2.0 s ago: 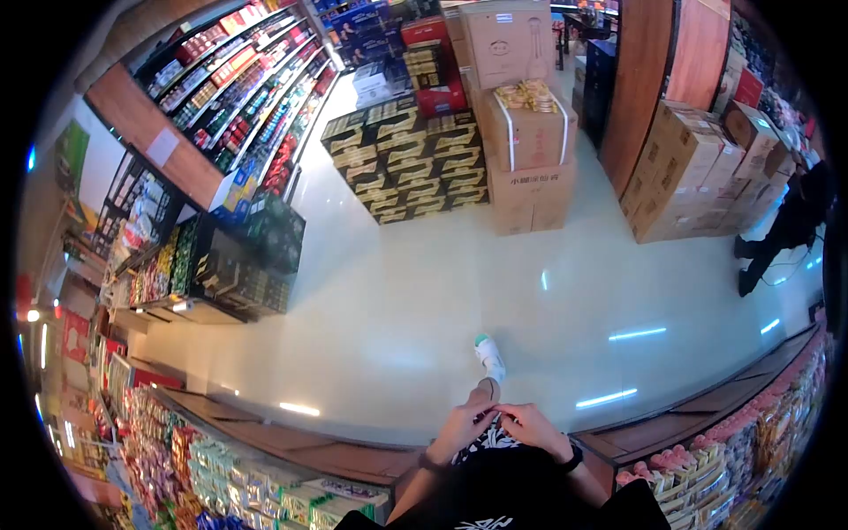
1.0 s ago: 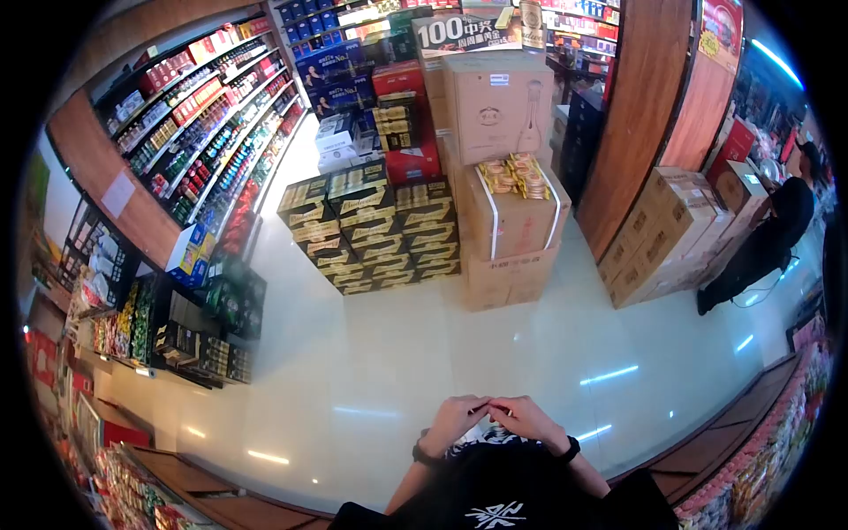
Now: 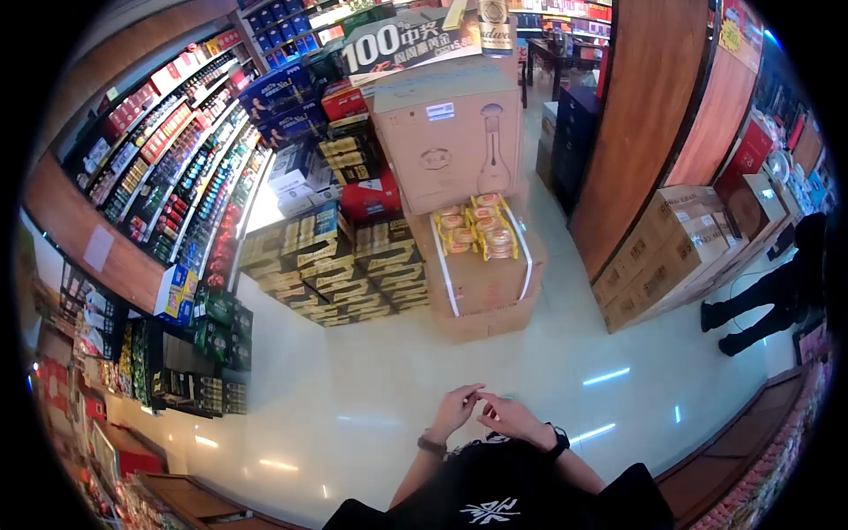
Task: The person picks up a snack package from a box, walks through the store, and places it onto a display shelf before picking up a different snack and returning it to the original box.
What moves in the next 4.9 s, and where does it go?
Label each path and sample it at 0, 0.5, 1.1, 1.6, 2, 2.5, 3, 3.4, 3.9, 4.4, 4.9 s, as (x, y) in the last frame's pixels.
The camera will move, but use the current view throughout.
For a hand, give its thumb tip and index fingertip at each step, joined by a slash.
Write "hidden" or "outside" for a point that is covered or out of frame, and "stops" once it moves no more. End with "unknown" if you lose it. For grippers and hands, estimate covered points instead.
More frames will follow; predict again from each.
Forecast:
yellow-edged snack packet with red label: (500, 244) (500, 244) (500, 244) (498, 241) (497, 243) (481, 250) (481, 280) (486, 295) (473, 387) (477, 500) outside
left hand: (476, 396)/(482, 386) (498, 346)/(498, 340) (479, 261)/(469, 250) (487, 243)/(483, 246) (482, 242)/(480, 247) (467, 252)/(464, 253) (474, 275)/(464, 278) (483, 295)/(473, 297) (478, 402)/(469, 404) (492, 518)/(482, 521) outside
right hand: (481, 418)/(481, 398) (525, 345)/(526, 326) (508, 260)/(517, 240) (507, 244)/(513, 238) (507, 237)/(512, 241) (492, 245)/(488, 234) (493, 276)/(487, 269) (496, 290)/(490, 284) (482, 389)/(478, 380) (486, 502)/(478, 497) outside

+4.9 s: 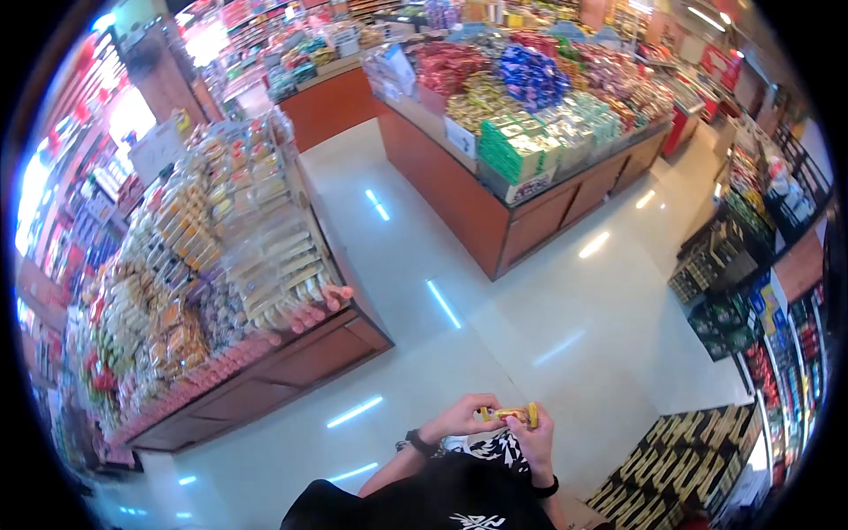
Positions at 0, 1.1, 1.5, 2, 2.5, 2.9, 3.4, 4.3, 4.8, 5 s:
yellow-edged snack packet with red label: (510, 415) (585, 306) (575, 284) (531, 230) (487, 209) (481, 193) (493, 157) (497, 128) (463, 101) (462, 101)
left hand: (502, 425)/(499, 414) (583, 316)/(575, 316) (575, 295)/(565, 292) (528, 241)/(525, 237) (475, 220)/(473, 224) (471, 202)/(468, 208) (485, 165)/(484, 169) (486, 133)/(486, 137) (454, 106)/(455, 110) (454, 105)/(456, 110)
right hand: (510, 419)/(516, 413) (585, 307)/(586, 305) (573, 291)/(571, 286) (531, 234)/(531, 230) (484, 210)/(484, 208) (483, 193)/(482, 193) (494, 156)/(493, 157) (491, 128)/(497, 125) (458, 103)/(469, 99) (459, 103)/(468, 102)

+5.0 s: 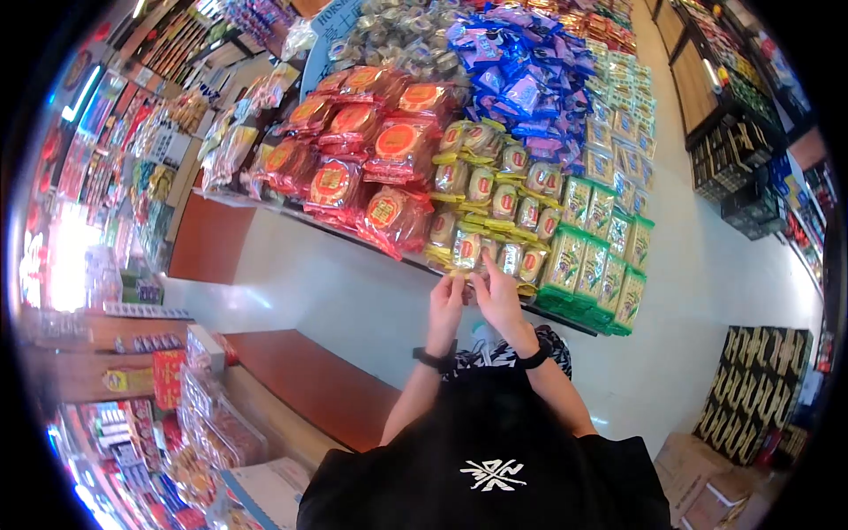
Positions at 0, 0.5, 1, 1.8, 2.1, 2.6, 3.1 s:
left hand: (459, 274)/(468, 281) (478, 291)/(484, 313) (596, 370)/(591, 367) (664, 458)/(667, 454) (663, 485)/(667, 482) (655, 505)/(657, 503) (675, 522)/(676, 523)
right hand: (476, 277)/(483, 251) (493, 288)/(495, 278) (600, 383)/(598, 373) (667, 466)/(670, 459) (665, 496)/(670, 488) (654, 511)/(658, 506) (671, 528)/(677, 523)

